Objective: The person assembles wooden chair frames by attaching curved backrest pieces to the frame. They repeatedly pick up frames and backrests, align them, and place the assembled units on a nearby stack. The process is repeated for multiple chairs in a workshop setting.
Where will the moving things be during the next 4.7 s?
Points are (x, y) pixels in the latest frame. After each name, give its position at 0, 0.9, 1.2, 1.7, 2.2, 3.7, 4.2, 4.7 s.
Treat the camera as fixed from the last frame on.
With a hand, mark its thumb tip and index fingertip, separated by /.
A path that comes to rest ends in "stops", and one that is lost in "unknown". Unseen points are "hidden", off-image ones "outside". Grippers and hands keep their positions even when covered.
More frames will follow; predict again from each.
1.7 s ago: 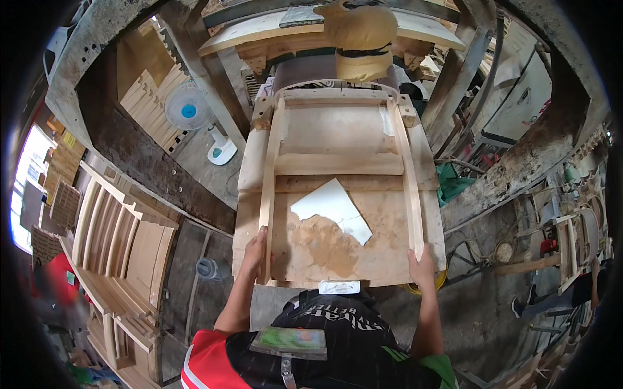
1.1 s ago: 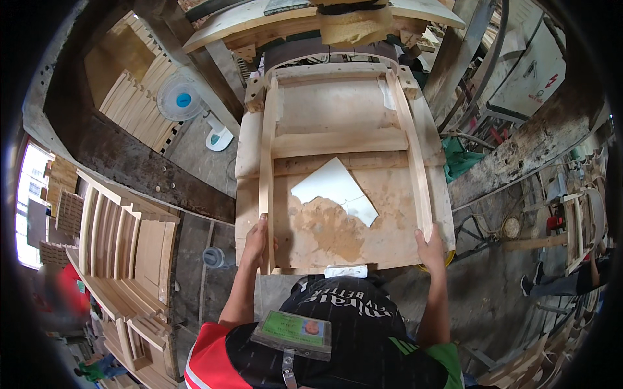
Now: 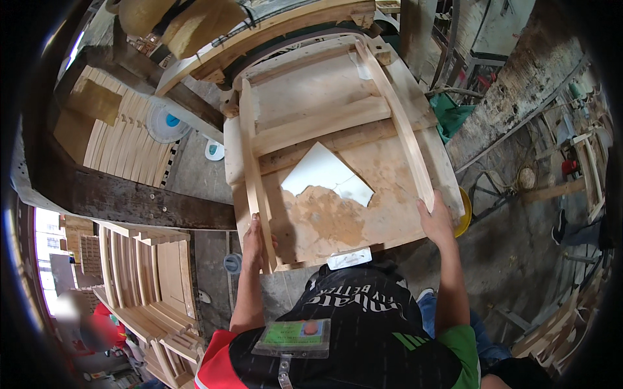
left hand: (254, 216)/(268, 225) (252, 214)/(266, 225) (257, 217)/(272, 227) (256, 218)/(270, 228) (247, 223)/(275, 234) (246, 226)/(272, 242) (247, 227)/(274, 242) (247, 226)/(275, 238)
right hand: (421, 202)/(429, 195) (422, 202)/(431, 197) (420, 203)/(430, 198) (419, 205)/(430, 198) (421, 202)/(417, 202) (418, 201)/(418, 211) (421, 200)/(420, 210) (423, 196)/(420, 206)

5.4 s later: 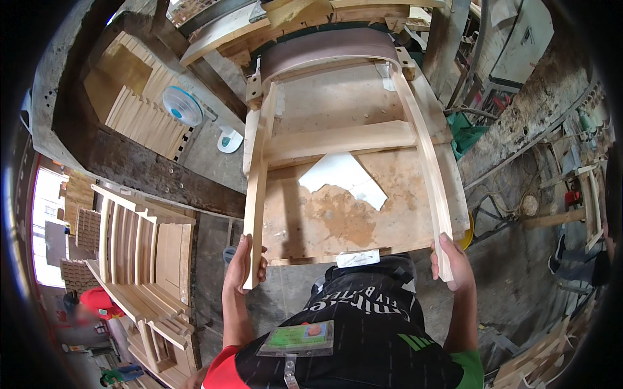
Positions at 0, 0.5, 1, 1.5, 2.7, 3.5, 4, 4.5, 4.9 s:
wooden chair frame with curved backrest: (340, 140) (343, 157) (348, 161) (353, 157) (444, 286) hidden hidden hidden hidden
left hand: (241, 236)/(265, 251) (256, 272)/(269, 287) (272, 232)/(270, 237) (283, 169)/(282, 172) (328, 278)/(322, 271) unknown
right hand: (444, 235)/(435, 247) (443, 267)/(441, 272) (419, 276)/(425, 272) (420, 247)/(429, 247) (428, 346)/(429, 343) outside unknown

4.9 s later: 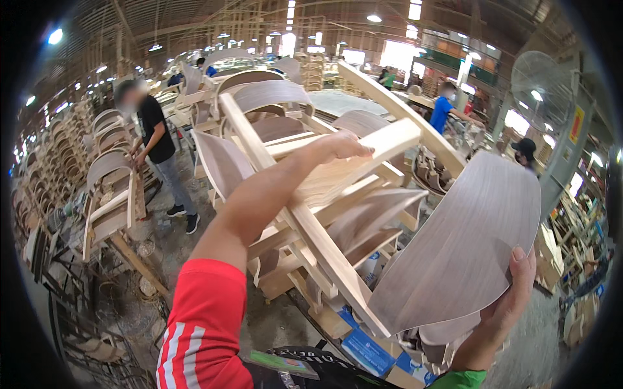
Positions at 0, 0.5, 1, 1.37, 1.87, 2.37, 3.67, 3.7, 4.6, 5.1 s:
wooden chair frame with curved backrest: (389, 199) (367, 197) (351, 181) (352, 179) (355, 169) (347, 169) stops
left hand: (376, 152)/(365, 152) (357, 170)/(343, 173) (339, 161)/(331, 162) (336, 155)/(327, 159) (325, 167)/(317, 157) (218, 316)/(219, 314) outside outside unknown
right hand: (524, 251)/(516, 223) (453, 174)/(449, 172) (416, 139)/(414, 150) (408, 135)/(407, 146) (423, 158)/(420, 159) (317, 318)/(308, 302) outside outside unknown

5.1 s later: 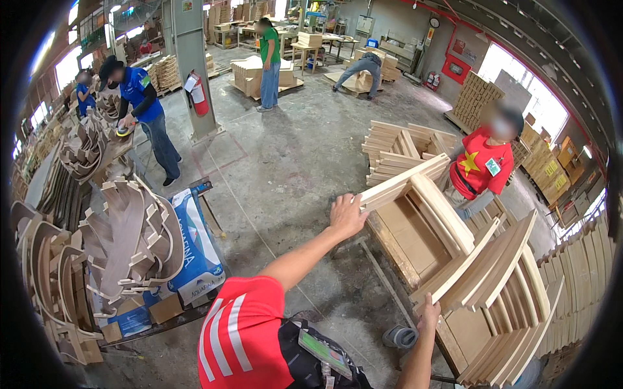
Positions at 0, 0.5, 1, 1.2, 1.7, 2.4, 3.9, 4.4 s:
H-shaped light wooden chair frame: (443, 209) (430, 207) (409, 243) (408, 248) (393, 329) outside outside outside
curved brown backrest panel: hidden hidden hidden hidden hidden hidden (85, 272) (63, 282)
left hand: (367, 212)/(359, 197) (344, 208)/(341, 198) (352, 226)/(343, 223) (345, 227)/(340, 228) (337, 268)/(333, 265) outside unknown
right hand: (430, 292)/(430, 294) (422, 293)/(418, 295) (415, 314)/(412, 319) (407, 321)/(408, 326) outside outside (84, 302)/(81, 290) (52, 245)/(59, 243)

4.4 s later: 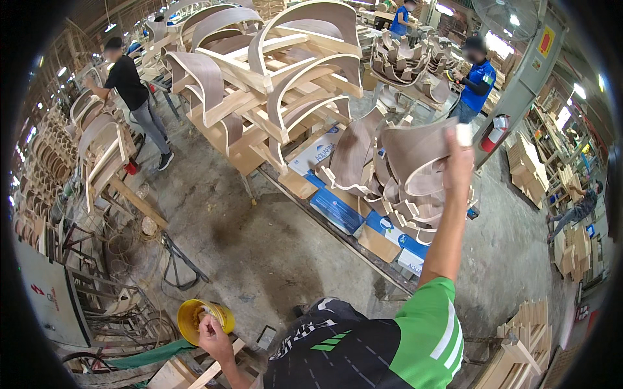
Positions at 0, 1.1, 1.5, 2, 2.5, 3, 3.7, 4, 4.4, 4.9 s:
curved brown backrest panel: (421, 154) (210, 244) (167, 333) outside hidden outside outside outside outside outside
left hand: (212, 319)/(212, 316) (175, 316)/(146, 314) outside unknown
right hand: (450, 128)/(447, 133) (301, 168)/(286, 173) (212, 253)/(208, 243) outside outside outside outside outside outside unknown

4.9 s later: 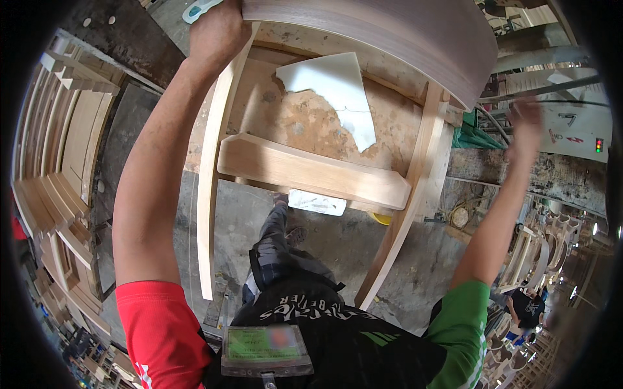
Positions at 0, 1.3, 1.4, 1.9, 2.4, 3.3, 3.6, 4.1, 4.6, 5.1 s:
H-shaped light wooden chair frame: (311, 172) (339, 108) (351, 93) (355, 52) (358, 40) stops
curved brown backrest panel: (389, 27) outside outside outside outside outside outside outside outside outside
left hand: (232, 14)/outside (210, 230)/(222, 230) (216, 214)/(226, 215) (213, 145)/(222, 160) (220, 122)/(226, 138) (216, 126)/(224, 142) stops
right hand: (519, 103)/(525, 92) (393, 240)/(391, 236) (402, 222)/(397, 222) (408, 193)/(407, 186) (409, 181)/(422, 177) (405, 183)/(417, 179) (406, 182)/(418, 179) (406, 183)/(420, 181) (413, 182)/(430, 177) (415, 182)/(427, 181)

